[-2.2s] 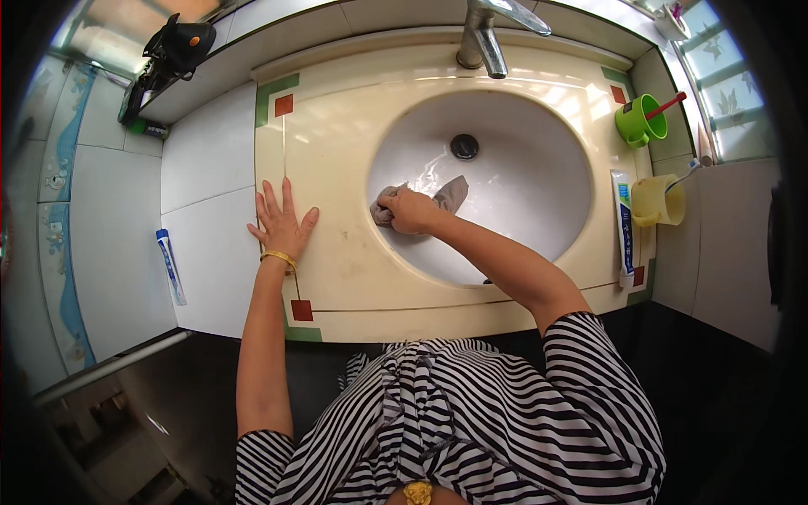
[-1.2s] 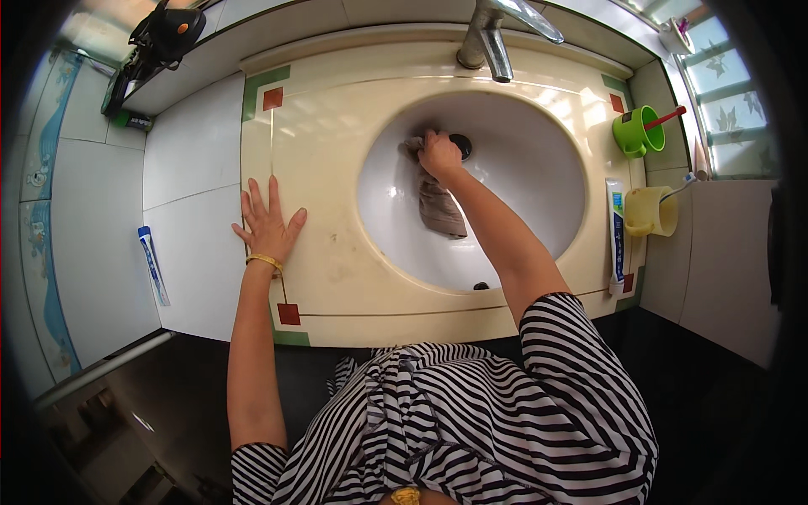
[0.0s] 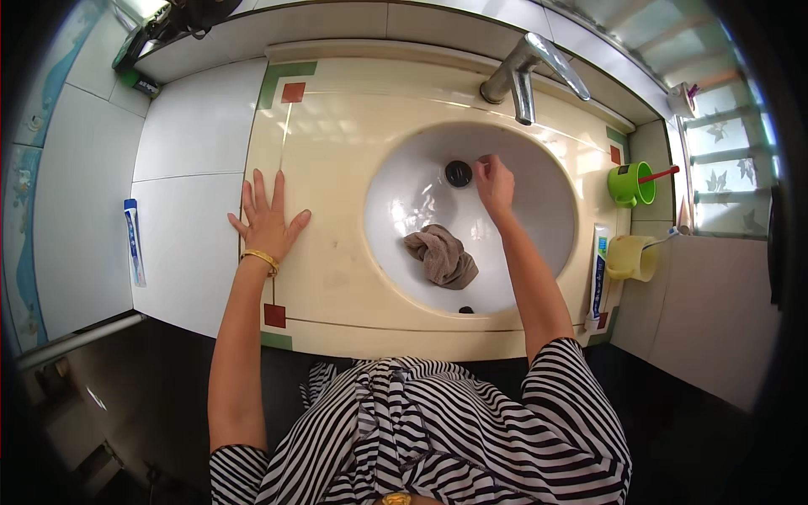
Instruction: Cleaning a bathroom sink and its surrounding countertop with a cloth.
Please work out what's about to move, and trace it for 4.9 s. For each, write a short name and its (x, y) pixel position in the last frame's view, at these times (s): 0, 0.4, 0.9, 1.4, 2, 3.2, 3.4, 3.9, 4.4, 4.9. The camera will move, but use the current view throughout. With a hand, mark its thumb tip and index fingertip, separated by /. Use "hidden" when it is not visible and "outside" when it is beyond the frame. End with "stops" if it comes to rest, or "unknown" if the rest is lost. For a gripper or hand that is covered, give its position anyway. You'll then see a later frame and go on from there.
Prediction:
gray-brown cloth: (441, 256) (441, 256) (441, 256) (441, 242) (457, 188) (449, 239) stops
right hand: (479, 161)/(485, 165) (586, 76)/(555, 87) (549, 101)/(530, 112) (443, 227)/(446, 208) (447, 168)/(450, 165) (479, 193)/(474, 173) (475, 200)/(471, 185) (474, 202)/(469, 181) (459, 200)/(457, 202) (486, 210)/(478, 196)

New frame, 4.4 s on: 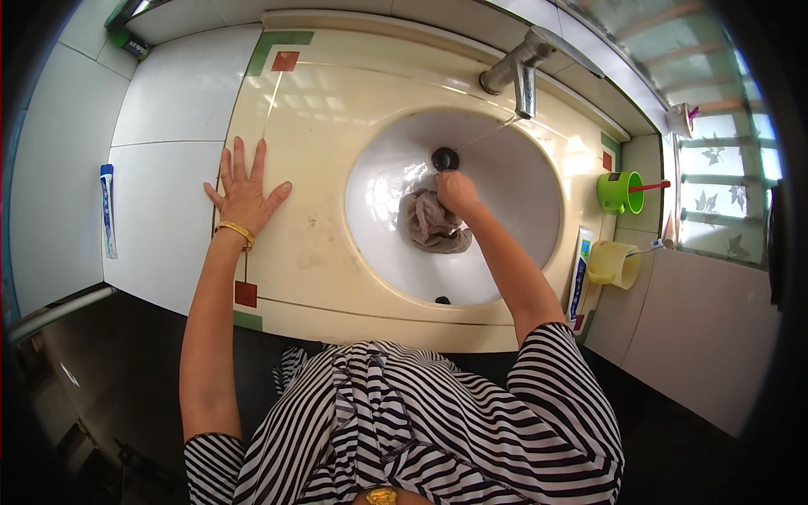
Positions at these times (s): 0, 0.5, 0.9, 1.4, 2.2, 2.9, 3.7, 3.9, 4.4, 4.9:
gray-brown cloth: (436, 221) (436, 221) (436, 221) (436, 221) (436, 221) (411, 137) (492, 138) (531, 203) (487, 164) (400, 221)
right hand: (446, 182)/(443, 183) (471, 195)/(464, 180) (463, 175)/(461, 165) (421, 116)/(421, 115) (420, 202)/(440, 175) (409, 133)/(433, 115) (488, 152)/(480, 141) (517, 211)/(519, 199) (493, 169)/(485, 148) (406, 206)/(405, 187)

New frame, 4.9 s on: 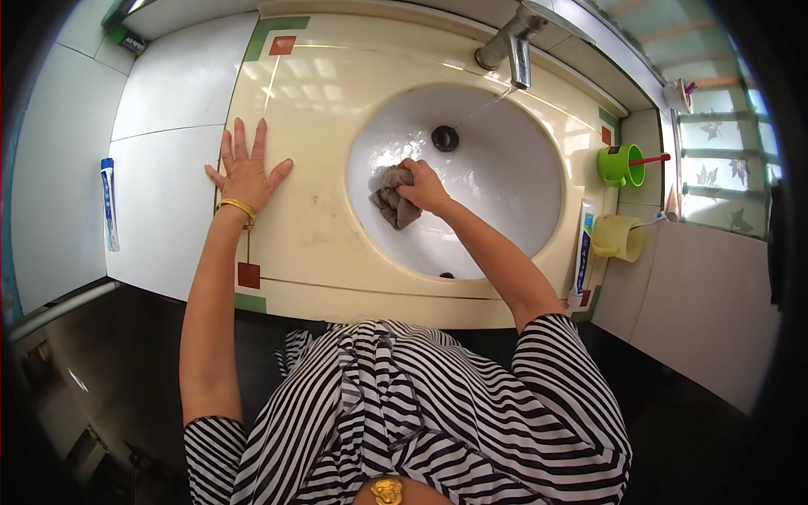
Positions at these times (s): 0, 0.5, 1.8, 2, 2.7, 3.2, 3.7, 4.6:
gray-brown cloth: (396, 197) (450, 129) (411, 153) (460, 141) (412, 136) (487, 141) (370, 143) (430, 104)
right hand: (404, 188)/(402, 169) (474, 126)/(473, 116) (426, 138)/(430, 126) (487, 117)/(471, 114) (444, 143)/(455, 128) (523, 129)/(508, 121) (344, 159)/(342, 166) (428, 96)/(409, 82)

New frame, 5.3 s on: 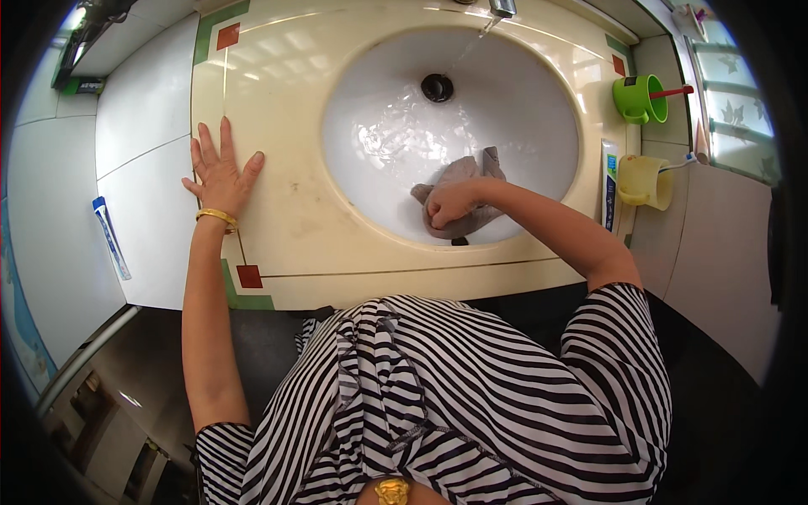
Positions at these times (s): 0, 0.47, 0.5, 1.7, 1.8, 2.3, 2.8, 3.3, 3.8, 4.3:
gray-brown cloth: (461, 193) (400, 104) (403, 105) (487, 187) (458, 199) (490, 109) (403, 104) (478, 110) (425, 105) (446, 116)
right hand: (437, 221)/(445, 221) (375, 87)/(385, 77) (368, 92)/(380, 81) (458, 225)/(468, 226) (415, 225)/(412, 221) (469, 133)/(481, 104) (400, 120)/(391, 93) (478, 112)/(471, 92) (408, 115)/(407, 84) (466, 97)/(473, 87)

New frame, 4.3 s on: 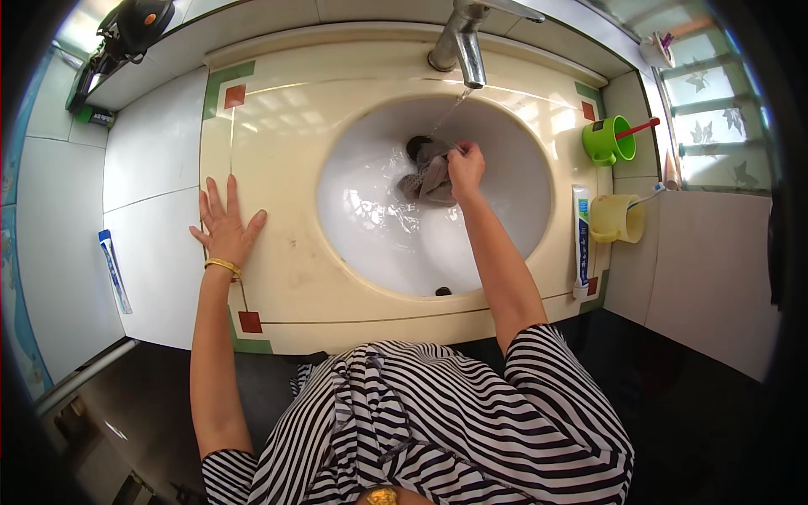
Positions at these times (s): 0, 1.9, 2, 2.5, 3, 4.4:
gray-brown cloth: (431, 174) (367, 182) (392, 164) (352, 147) (368, 115) (476, 138)
right hand: (449, 155)/(455, 145) (382, 156)/(380, 145) (420, 149)/(419, 136) (376, 127)/(374, 115) (384, 90)/(391, 86) (479, 104)/(481, 97)

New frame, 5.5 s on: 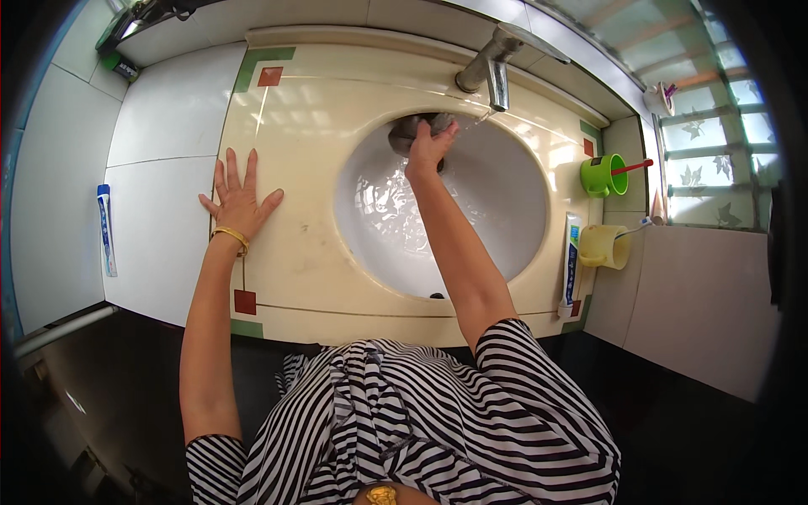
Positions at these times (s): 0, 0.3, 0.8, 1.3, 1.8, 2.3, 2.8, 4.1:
gray-brown cloth: (417, 131) (368, 211) (510, 223) (462, 141) (426, 259) (440, 277) (454, 153) (380, 247)
right hand: (422, 129)/(444, 122) (381, 215)/(370, 208) (499, 229)/(500, 219) (467, 163)/(458, 156) (450, 261)/(432, 253) (444, 273)/(428, 268) (472, 157)/(467, 148) (380, 241)/(377, 225)

